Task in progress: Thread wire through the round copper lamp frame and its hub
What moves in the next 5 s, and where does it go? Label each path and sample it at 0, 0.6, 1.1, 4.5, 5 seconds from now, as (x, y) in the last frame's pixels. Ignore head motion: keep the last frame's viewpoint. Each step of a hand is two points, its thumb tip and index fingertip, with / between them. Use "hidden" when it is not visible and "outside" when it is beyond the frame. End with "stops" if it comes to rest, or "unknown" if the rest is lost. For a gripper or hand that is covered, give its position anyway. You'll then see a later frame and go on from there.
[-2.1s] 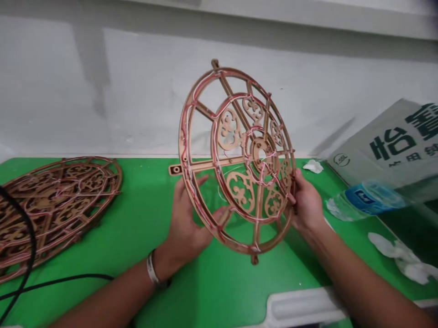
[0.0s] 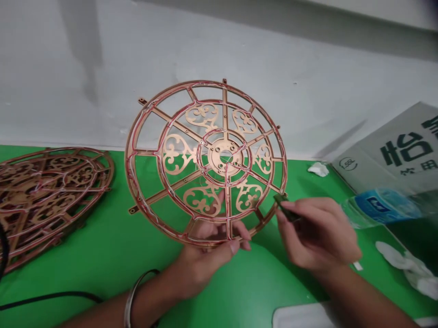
round copper lamp frame: (216, 160) (201, 152) (207, 153) (200, 142) (191, 139)
small black hand tool: (286, 210) (271, 217) (263, 222) (253, 209) (256, 210)
left hand: (240, 244)/(245, 235) (224, 227)/(231, 208) (214, 228)/(227, 212) (237, 228)/(243, 209) (233, 229)/(238, 204)
right hand: (276, 215)/(280, 206) (264, 219)/(265, 223) (255, 225)/(256, 220) (247, 215)/(248, 212) (249, 215)/(252, 213)

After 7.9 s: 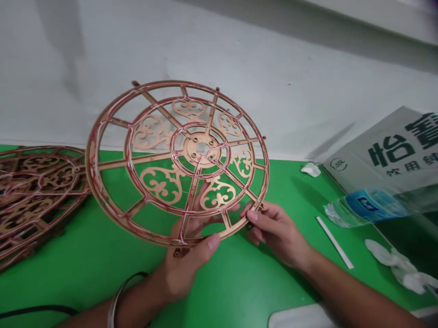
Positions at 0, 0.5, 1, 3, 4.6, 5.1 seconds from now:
round copper lamp frame: (190, 155) (205, 147) (215, 148) (196, 152) (198, 153) (180, 178)
small black hand tool: (250, 230) (239, 237) (234, 241) (246, 250) stops
left hand: (219, 233)/(227, 215) (227, 222)/(232, 205) (230, 224)/(232, 210) (227, 208)/(231, 210) (230, 239)/(226, 232) unknown
right hand: (247, 215)/(242, 222) (236, 229)/(227, 233) (234, 232)/(227, 239) (243, 236)/(232, 243) (245, 236)/(237, 245) (241, 236)/(234, 249)

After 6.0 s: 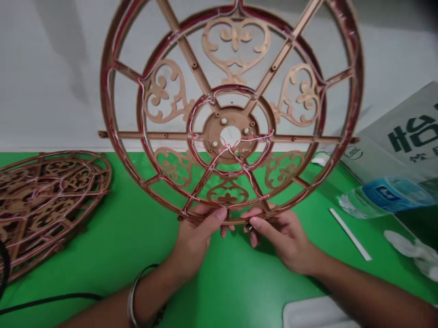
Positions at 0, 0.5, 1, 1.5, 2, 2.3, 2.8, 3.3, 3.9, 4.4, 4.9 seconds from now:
round copper lamp frame: (231, 118) (249, 121) (244, 126) (232, 138) (209, 142) (224, 136) (217, 129) (216, 132) (222, 138) (228, 133) (226, 138)
small black hand tool: (249, 228) (239, 231) (240, 232) (240, 233) (253, 222) (253, 229) (254, 241) (264, 210) (272, 215) (273, 228) (272, 232)
left hand: (227, 209)/(230, 213) (226, 205)/(225, 221) (225, 203)/(227, 218) (230, 202)/(230, 208) (217, 192)/(220, 191) (244, 218)/(238, 206) (237, 211)/(237, 197) (233, 208)/(239, 199) (240, 222)/(236, 184) (238, 224)/(243, 204) (234, 224)/(238, 201)
right hand: (250, 221)/(239, 222) (245, 230)/(234, 224) (243, 225)/(234, 224) (241, 225)/(232, 227) (249, 210)/(244, 216) (244, 227)/(234, 232) (242, 243)/(245, 255) (259, 219)/(257, 206) (268, 222)/(263, 212) (270, 232)/(265, 223) (269, 238)/(260, 226)

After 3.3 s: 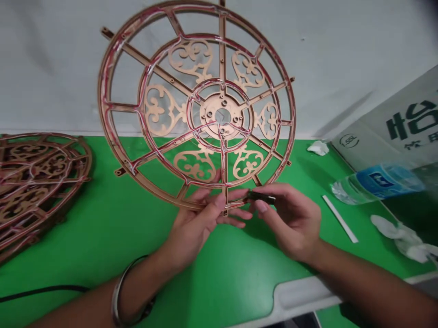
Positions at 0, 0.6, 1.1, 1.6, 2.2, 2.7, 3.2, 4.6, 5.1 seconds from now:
round copper lamp frame: (211, 111) (217, 119) (224, 112) (222, 118) (225, 120) (224, 115) (216, 118) (212, 116) (222, 111)
small black hand tool: (261, 198) (270, 202) (270, 215) (270, 220) (272, 221) (273, 222) (274, 215) (273, 213) (275, 220)
left hand: (228, 196)/(234, 187) (236, 210)/(232, 171) (234, 213)/(240, 191) (230, 212)/(234, 189) (233, 212)/(228, 172) (233, 212)/(236, 187) (237, 216)/(246, 184) (235, 224)/(247, 198) (237, 222)/(254, 206)
right hand: (256, 206)/(254, 193) (265, 210)/(261, 199) (267, 220)/(263, 211) (265, 226)/(258, 215) (268, 223)/(261, 212) (265, 228)/(260, 214) (272, 219)/(263, 210) (269, 219)/(263, 210) unknown

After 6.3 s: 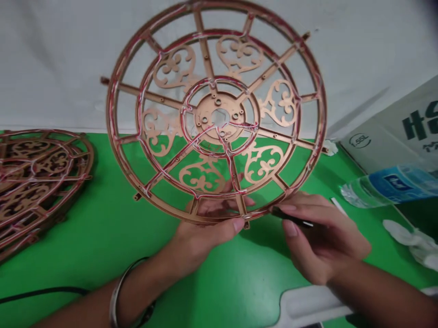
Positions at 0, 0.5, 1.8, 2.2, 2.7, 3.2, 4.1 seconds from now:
round copper lamp frame: (219, 115) (206, 119) (260, 117) (258, 119) (257, 120) (256, 121) (257, 127)
small black hand tool: (292, 218) (277, 218) hidden hidden hidden hidden hidden
left hand: (246, 222)/(253, 207) (242, 213)/(242, 204) (259, 238)/(250, 231) (259, 234)/(251, 228) (261, 236)/(251, 230) (262, 232)/(252, 226) (258, 226)/(251, 225)
right hand: (282, 221)/(279, 209) (274, 212)/(279, 232) (267, 223)/(255, 248) (264, 218)/(261, 247) (263, 218)/(256, 244) (264, 211)/(262, 239) (266, 208)/(270, 243)

